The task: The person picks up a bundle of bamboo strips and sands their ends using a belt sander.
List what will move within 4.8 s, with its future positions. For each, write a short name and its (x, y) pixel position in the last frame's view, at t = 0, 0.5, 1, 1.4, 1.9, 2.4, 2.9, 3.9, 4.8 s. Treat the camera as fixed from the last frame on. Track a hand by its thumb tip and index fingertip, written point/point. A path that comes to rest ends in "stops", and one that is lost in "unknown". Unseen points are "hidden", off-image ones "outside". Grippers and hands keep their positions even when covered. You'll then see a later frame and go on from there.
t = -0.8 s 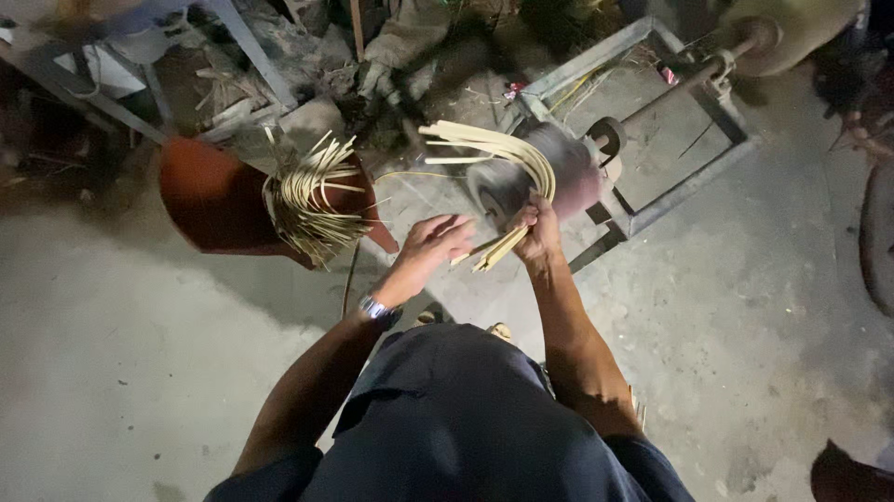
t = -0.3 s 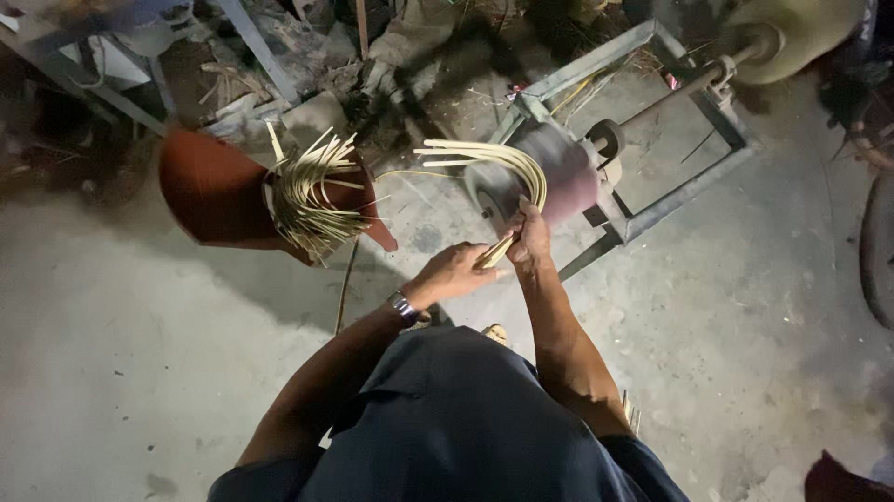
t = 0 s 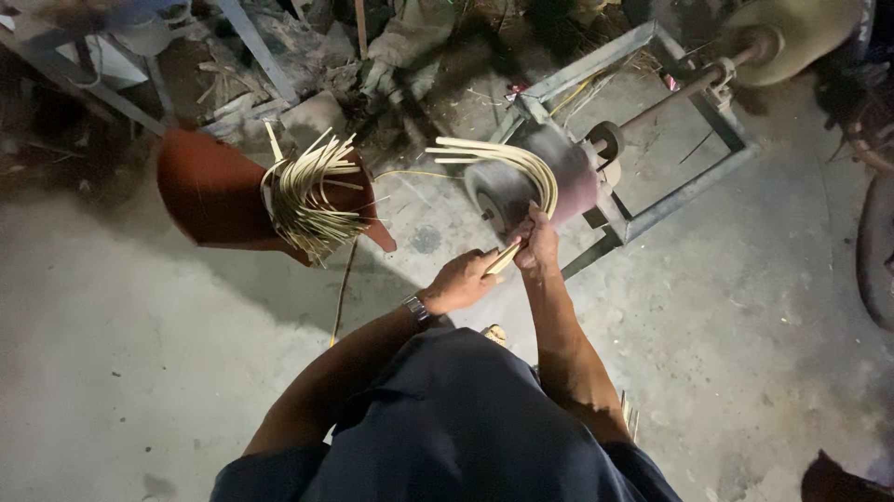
bundle of curved bamboo strips: (542, 173) (604, 181) (531, 145) (545, 174) (524, 190) (483, 224) (512, 175) (510, 165) (490, 102)
left hand: (500, 278)/(495, 259) (541, 303)/(550, 275) (427, 330)/(425, 309) (392, 386)/(394, 391) (412, 354)/(406, 349) (437, 312)/(365, 277) (426, 183)/(420, 157) (435, 205)/(436, 156) (450, 179)/(444, 169)
right hand: (534, 205)/(534, 215) (594, 224)/(591, 240) (578, 157)/(569, 137) (581, 186)/(579, 181) (555, 200)/(550, 192) (506, 259)/(505, 255) (524, 206)/(525, 213) (529, 210)/(530, 220) (591, 296)/(590, 293)

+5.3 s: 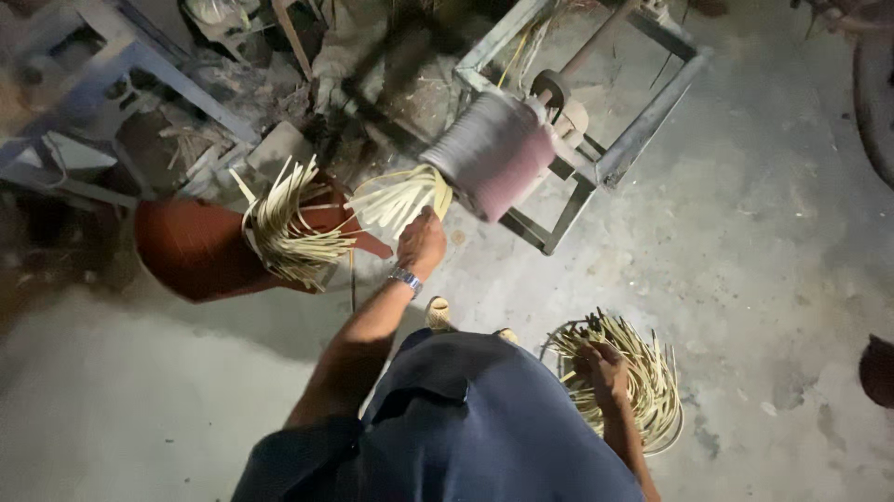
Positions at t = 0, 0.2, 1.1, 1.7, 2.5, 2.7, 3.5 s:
bundle of curved bamboo strips: (423, 187) (417, 180) (453, 148) (535, 19) (624, 197) (641, 223) (588, 346)
left hand: (435, 229)/(430, 217) (435, 222)/(425, 209) (482, 166)/(470, 172) (486, 165)/(484, 159) (515, 295)/(510, 269) (480, 328)/(490, 271) (576, 334)/(580, 338)
right hand: (587, 343)/(583, 342) (582, 343)/(577, 342) (603, 378)/(606, 375) (615, 275)/(621, 259) (582, 231)/(560, 217) (603, 254)/(596, 262) (553, 387)/(563, 371)

